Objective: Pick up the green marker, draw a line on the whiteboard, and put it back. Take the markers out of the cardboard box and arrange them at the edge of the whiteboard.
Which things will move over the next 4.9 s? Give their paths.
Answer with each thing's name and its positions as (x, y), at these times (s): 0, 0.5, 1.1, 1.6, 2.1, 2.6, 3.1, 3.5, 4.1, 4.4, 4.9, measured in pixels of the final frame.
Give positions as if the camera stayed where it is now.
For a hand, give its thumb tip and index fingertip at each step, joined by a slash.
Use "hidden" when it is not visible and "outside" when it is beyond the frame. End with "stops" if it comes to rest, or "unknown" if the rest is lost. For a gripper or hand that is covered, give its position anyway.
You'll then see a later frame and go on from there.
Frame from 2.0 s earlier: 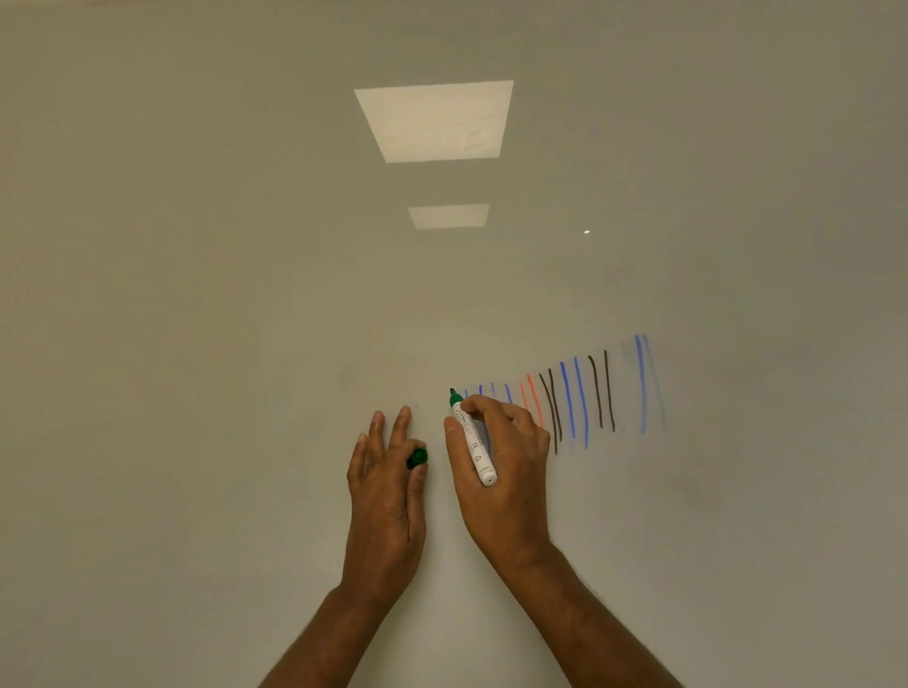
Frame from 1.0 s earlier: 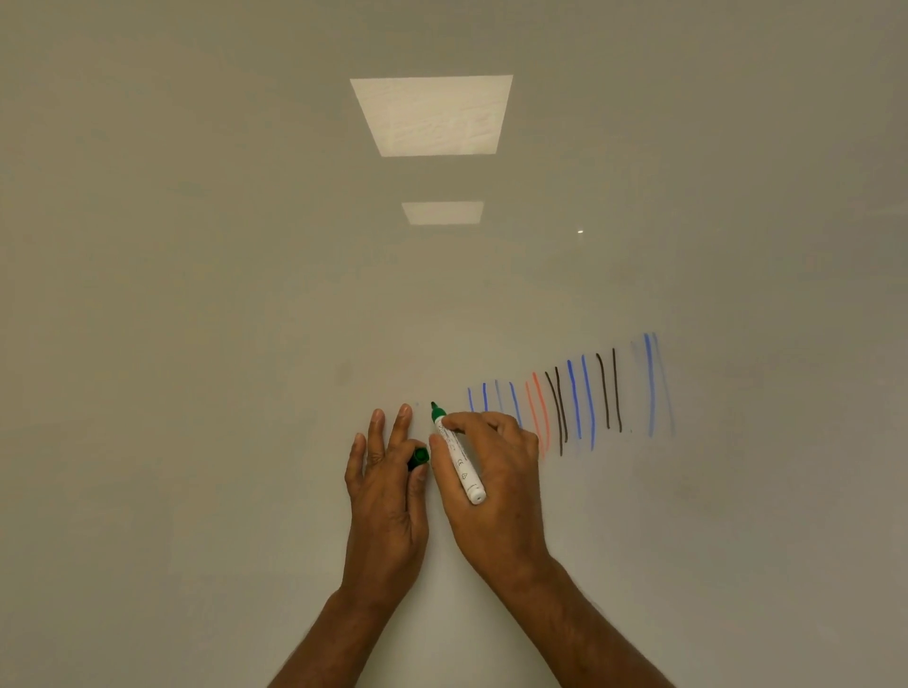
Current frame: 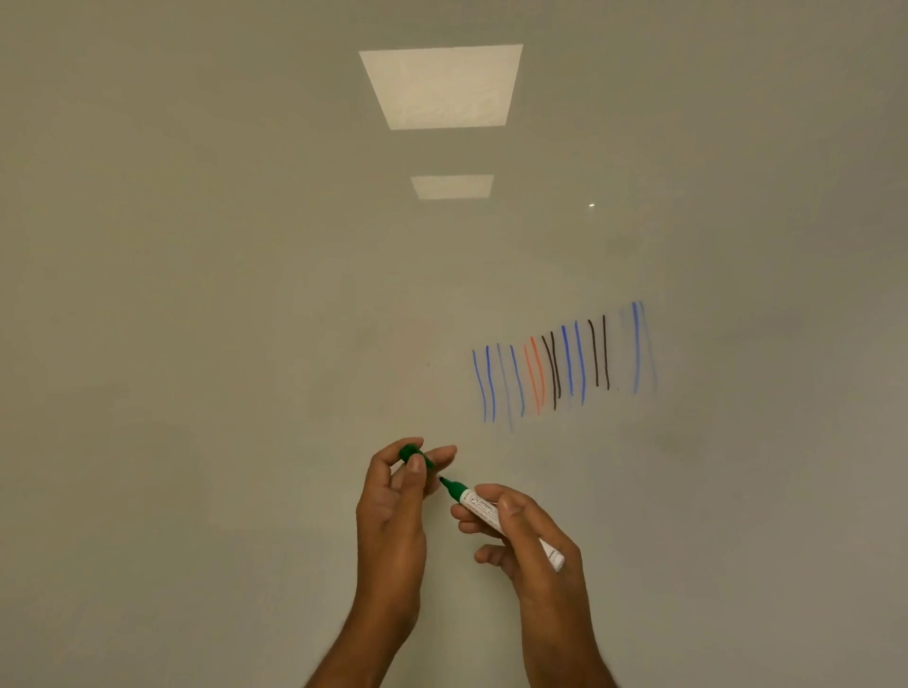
green marker: (502, 522) (458, 547) (485, 642) outside outside outside outside hidden hidden hidden hidden
green marker cap: (414, 457) (415, 506) (426, 595) outside outside outside outside hidden hidden hidden hidden
left hand: (415, 459)/(424, 441) (408, 503)/(426, 479) (411, 593)/(438, 561) outside outside outside outside outside outside outside outside
right hand: (498, 497)/(476, 493) (470, 537)/(441, 517) (486, 657)/(479, 640) outside outside outside outside outside outside outside outside

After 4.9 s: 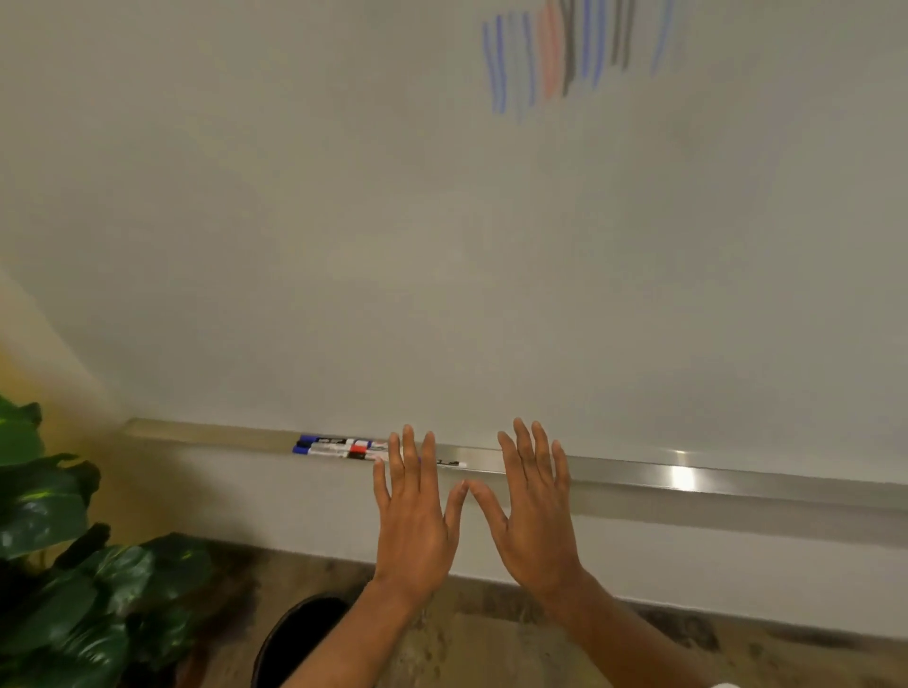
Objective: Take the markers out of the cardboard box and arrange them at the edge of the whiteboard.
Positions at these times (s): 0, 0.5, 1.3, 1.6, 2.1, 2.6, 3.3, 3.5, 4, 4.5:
left hand: (461, 483)/(425, 435) (602, 496)/(579, 437) outside outside outside outside outside outside outside outside
right hand: (475, 483)/(503, 432) (610, 505)/(671, 469) outside outside outside outside outside outside outside outside

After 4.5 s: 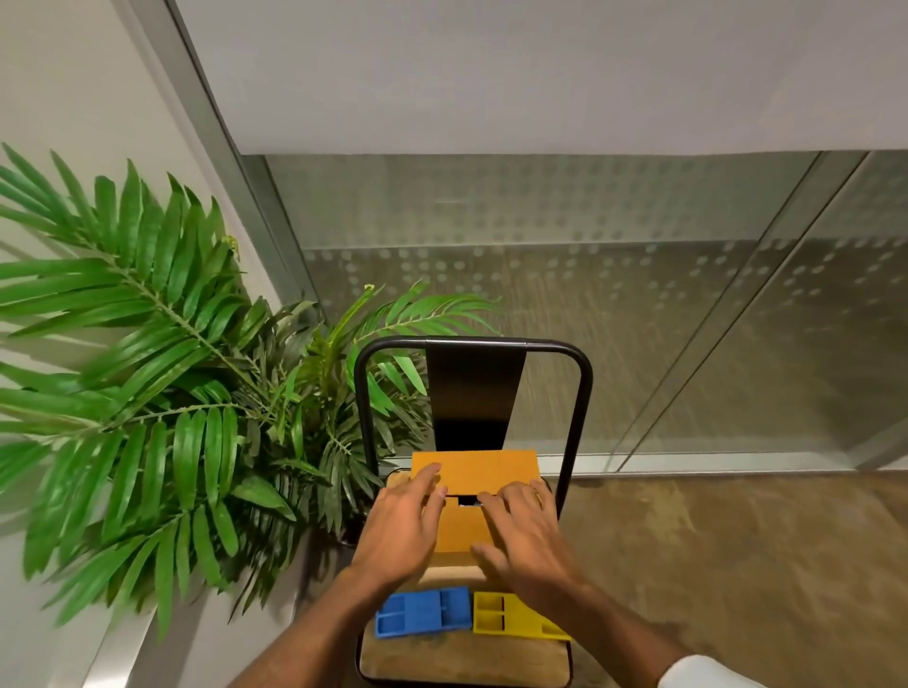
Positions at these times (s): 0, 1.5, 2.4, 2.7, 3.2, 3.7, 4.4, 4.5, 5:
orange cardboard box: (472, 508) (474, 503) (470, 506) (472, 504) (473, 507) (475, 516) (478, 525) stops
left hand: (443, 485)/(438, 459) (472, 538)/(444, 485) (429, 491)/(442, 450) (445, 495)/(441, 442) (439, 491)/(442, 446) (448, 496)/(442, 452) (436, 499)/(439, 451) stops
right hand: (474, 537)/(478, 494) (464, 486)/(484, 429) (497, 487)/(489, 427) (530, 472)/(524, 430) (574, 512)/(555, 484) (488, 527)/(484, 484) (481, 533)/(465, 481) (474, 535)/(464, 477) (475, 522)/(471, 475)

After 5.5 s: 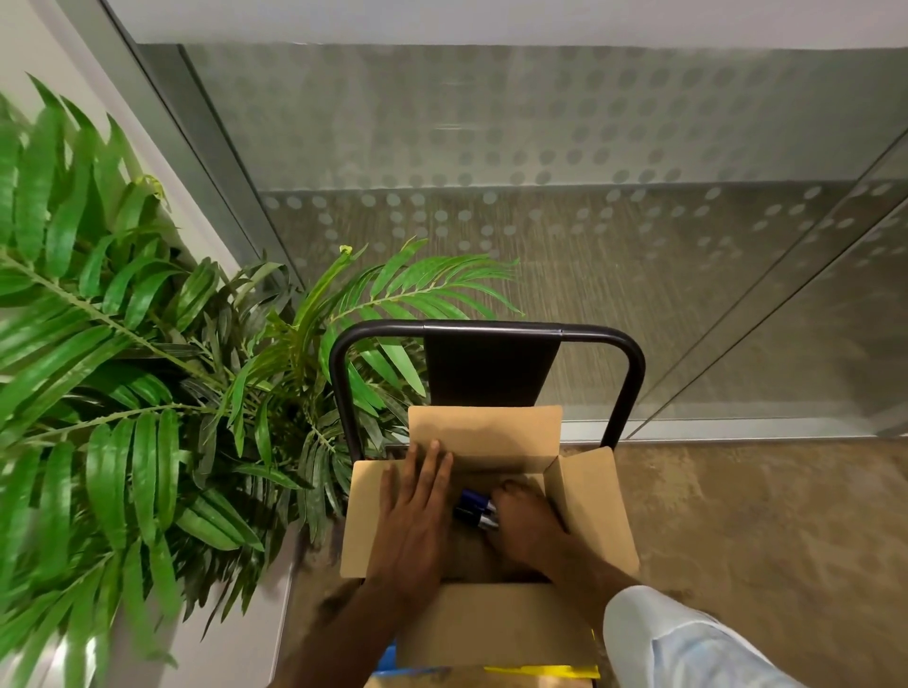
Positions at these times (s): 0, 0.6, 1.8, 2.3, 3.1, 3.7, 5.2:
bunch of markers: (482, 514) (478, 510) (581, 606) (543, 587) (538, 600) (511, 650) outside
left hand: (445, 510)/(442, 456) (437, 491)/(440, 454) (420, 447)/(382, 412) (432, 539)/(452, 510) (429, 553)/(407, 490) (470, 563)/(397, 492) (430, 660)/(393, 557)
right hand: (483, 525)/(488, 500) (478, 511)/(475, 487) (518, 536)/(527, 492) (524, 533)/(511, 497) (527, 488)/(506, 463) (493, 571)/(498, 538) (511, 680)/(488, 612)

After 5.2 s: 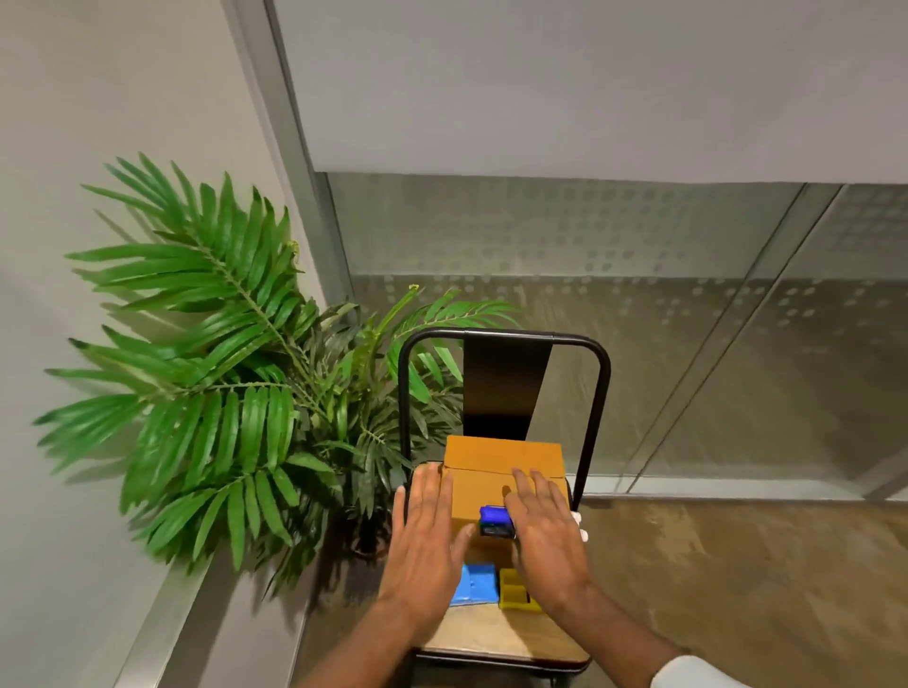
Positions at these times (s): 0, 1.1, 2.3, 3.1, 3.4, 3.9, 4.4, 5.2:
bunch of markers: (506, 522) outside hidden hidden hidden hidden hidden hidden
right hand: (522, 565)/(506, 514) outside unknown

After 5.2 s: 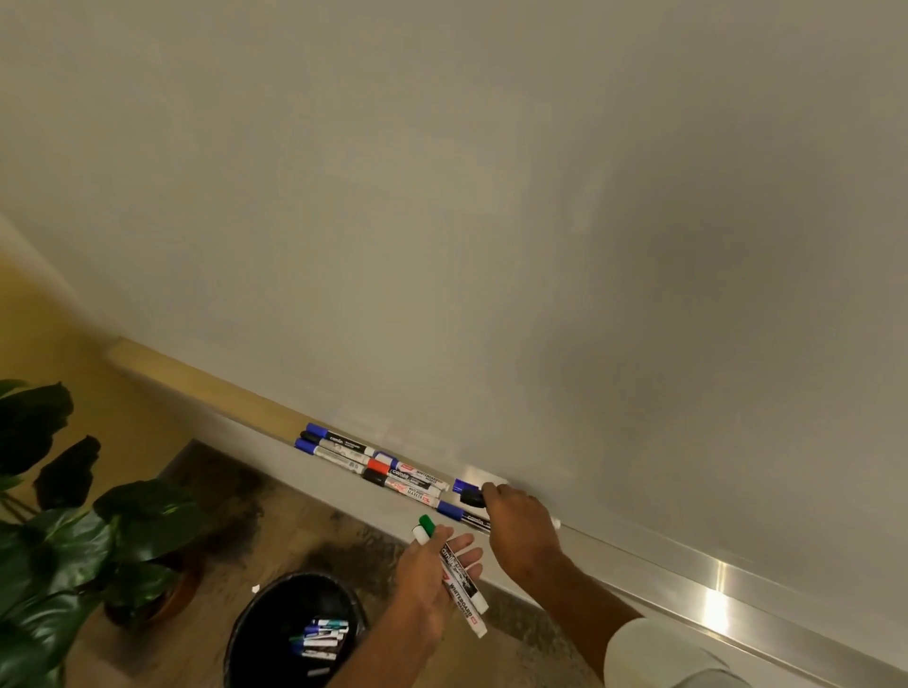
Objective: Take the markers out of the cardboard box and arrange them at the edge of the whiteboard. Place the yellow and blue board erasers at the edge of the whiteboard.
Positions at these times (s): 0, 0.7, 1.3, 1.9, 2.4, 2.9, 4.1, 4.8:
pair of markers with green and white caps: (454, 573) (451, 571) (449, 575) (467, 570) (513, 550) (585, 553) (593, 568) (593, 568)
left hand: (449, 532)/(461, 539) (446, 531)/(460, 539) (446, 535)/(461, 544) (462, 537)/(476, 541) (503, 527)/(527, 532) (556, 562)/(558, 553) (610, 602)/(573, 538) outside/(671, 605)
right hand: (496, 519)/(486, 488) (484, 516)/(478, 489) (506, 553)/(499, 521) (526, 532)/(523, 517) (526, 579)/(525, 535) (607, 616)/(595, 564) (624, 596)/(627, 559) outside

